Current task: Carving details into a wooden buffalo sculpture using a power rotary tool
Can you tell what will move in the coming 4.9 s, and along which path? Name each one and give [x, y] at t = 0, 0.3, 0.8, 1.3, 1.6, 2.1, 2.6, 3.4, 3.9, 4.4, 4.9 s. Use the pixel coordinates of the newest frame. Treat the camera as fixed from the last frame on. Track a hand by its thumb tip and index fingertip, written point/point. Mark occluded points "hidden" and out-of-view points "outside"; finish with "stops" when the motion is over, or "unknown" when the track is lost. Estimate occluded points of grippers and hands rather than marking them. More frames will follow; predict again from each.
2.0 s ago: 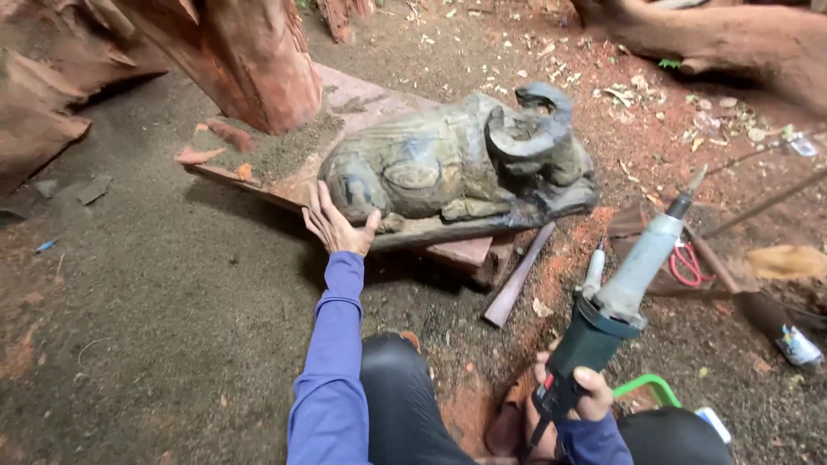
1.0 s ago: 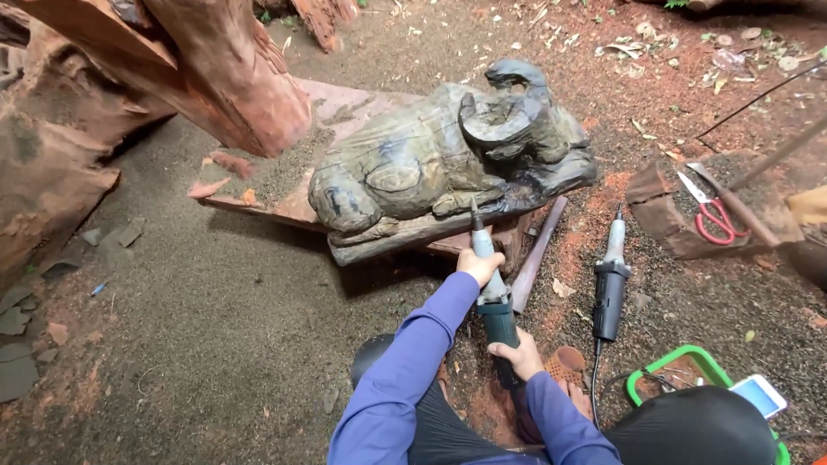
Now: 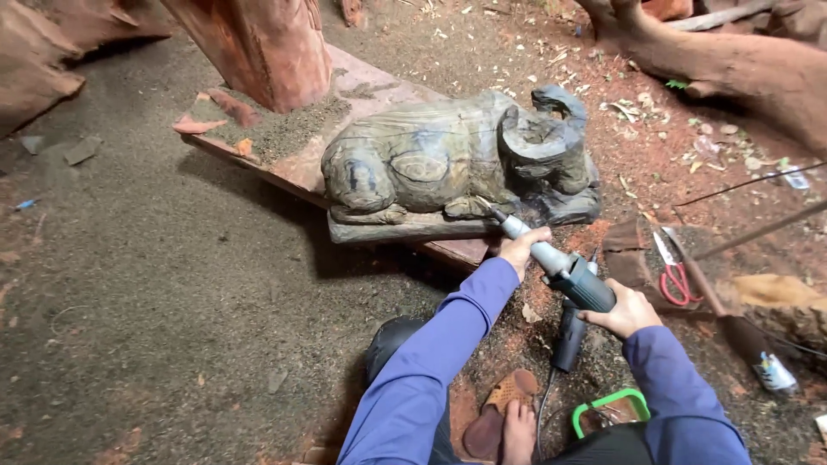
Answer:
left hand: [557, 229]/[530, 232] [549, 229]/[519, 233] [560, 225]/[536, 232] [566, 223]/[542, 228] [571, 227]/[543, 229] [571, 231]/[540, 235] [566, 234]/[536, 237] [566, 240]/[558, 233] [572, 232]/[538, 234] [570, 233]/[541, 232] [565, 228]/[532, 231]
right hand: [575, 315]/[595, 292] [571, 317]/[588, 294] [571, 317]/[587, 293] [570, 317]/[588, 291] [574, 314]/[590, 291] [574, 316]/[587, 293] [573, 317]/[585, 293] [572, 321]/[582, 296] [569, 318]/[578, 295] stops

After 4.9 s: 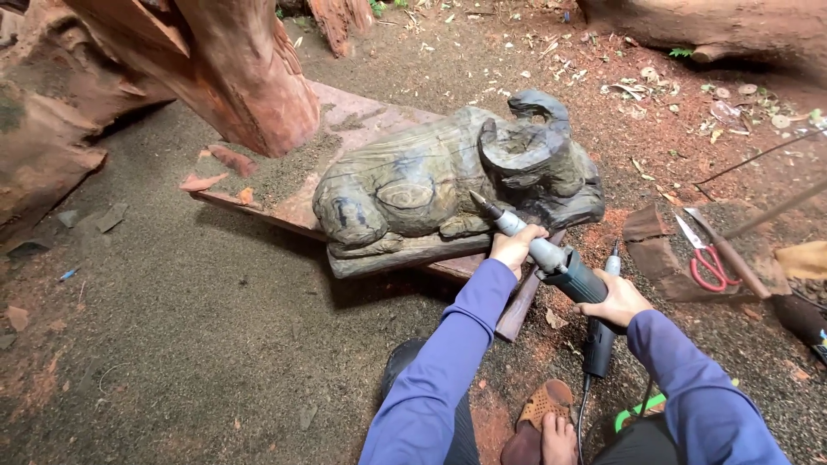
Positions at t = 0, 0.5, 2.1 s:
teal and silver rotary tool: [561, 267] [561, 266] [506, 349]
left hand: [558, 225]/[528, 230] [550, 225]/[521, 229] [524, 288]/[519, 284]
right hand: [571, 311]/[582, 287] [570, 312]/[581, 288] [504, 403]/[497, 387]

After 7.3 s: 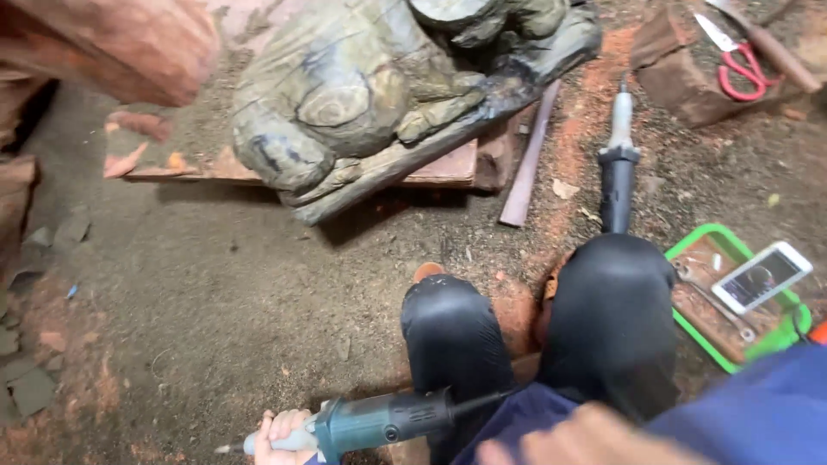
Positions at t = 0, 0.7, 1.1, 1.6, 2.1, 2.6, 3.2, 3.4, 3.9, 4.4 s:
teal and silver rotary tool: [336, 430] [322, 424] [317, 430] [361, 328] [421, 228] [395, 202] [391, 200] [388, 200] [375, 191] [371, 188]
left hand: [264, 421]/[264, 426] [242, 418]/[239, 415] [224, 423]/[221, 419] [283, 264]/[280, 242] [409, 132]/[413, 135] [410, 111]/[419, 114] [407, 109]/[415, 113] [404, 110]/[412, 114] [395, 103]/[403, 104] [393, 99]/[402, 107]

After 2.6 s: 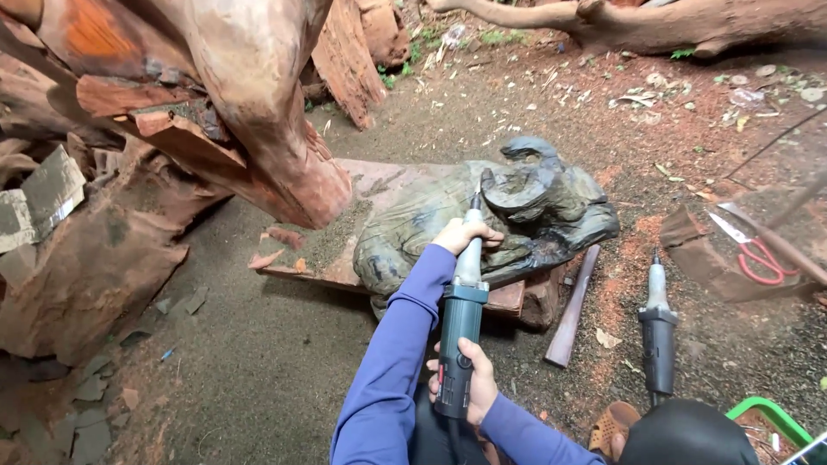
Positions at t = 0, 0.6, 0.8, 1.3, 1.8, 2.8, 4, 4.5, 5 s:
teal and silver rotary tool: [465, 294] [462, 292] [460, 292] [452, 283] [450, 280] [441, 267] hidden hidden [391, 404]
green plastic basket: [773, 433] [773, 433] [773, 433] [773, 433] [773, 433] [773, 433] [773, 433] [773, 433] [755, 429]
left hand: [489, 232]/[495, 235] [487, 230]/[492, 234] [485, 230]/[490, 235] [479, 225]/[484, 226] [478, 222]/[483, 229] [472, 216]/[476, 220] unknown
right hand: [465, 340]/[438, 347] [463, 339]/[433, 344] [461, 339]/[431, 345] [447, 327]/[418, 334] [442, 322]/[410, 328] [429, 310]/[397, 321] [640, 321]/[657, 338] outside [657, 410]/[663, 420]

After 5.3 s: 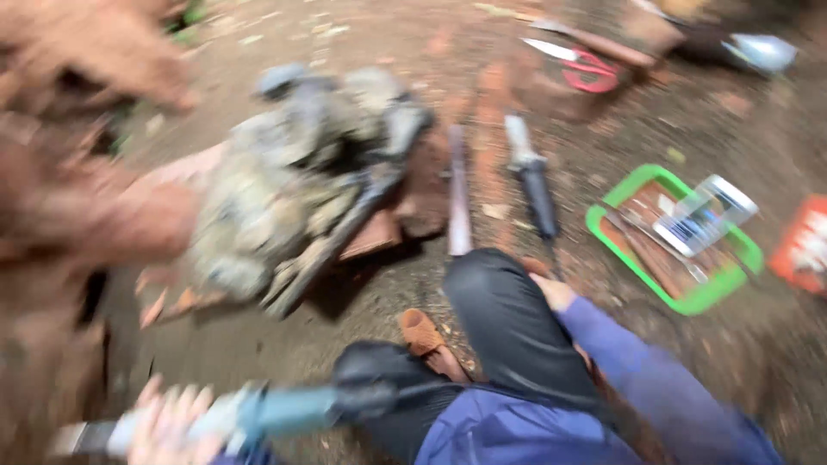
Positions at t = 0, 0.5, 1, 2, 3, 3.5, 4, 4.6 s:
teal and silver rotary tool: [256, 413] [383, 312] [398, 301] [338, 283] [329, 279] [350, 272] stops
left hand: [185, 366]/[190, 338] [319, 267]/[316, 253] [341, 238]/[349, 233] [310, 215]/[319, 206] [307, 214]/[322, 204] [311, 215]/[328, 194] [301, 216]/[317, 201] [302, 217]/[321, 202]
right hand: [523, 274]/[518, 267] [456, 369]/[424, 305] [448, 364]/[436, 330] [367, 360]/[357, 337] [361, 356]/[347, 336] [392, 346]/[379, 328] [398, 344]/[394, 317] [396, 348]/[390, 321]

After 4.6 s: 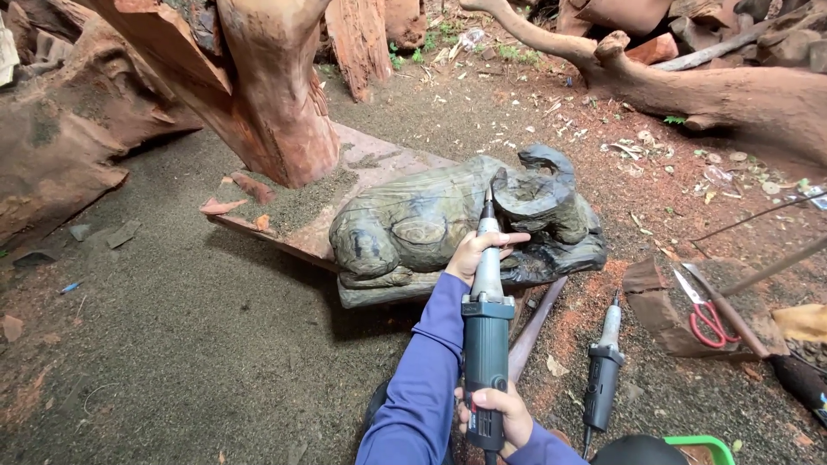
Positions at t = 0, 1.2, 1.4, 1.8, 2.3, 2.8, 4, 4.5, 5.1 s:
teal and silver rotary tool: [487, 309] [510, 316] [510, 317] [516, 322] [473, 301] [493, 303] [516, 313] stops
left hand: [500, 239]/[515, 241] [513, 243]/[526, 236] [514, 244]/[525, 234] [521, 252]/[531, 236] [495, 230]/[499, 232] [507, 235]/[511, 236] [514, 237]/[516, 239] [519, 240]/[519, 243] [522, 239]/[524, 240]
right hand: [479, 397]/[471, 369] [517, 406]/[499, 376] [518, 407]/[499, 374] [523, 414]/[506, 380] [463, 386]/[451, 362] [492, 392]/[480, 361] [522, 391]/[524, 366] [532, 387]/[530, 365] [523, 390]/[524, 376]

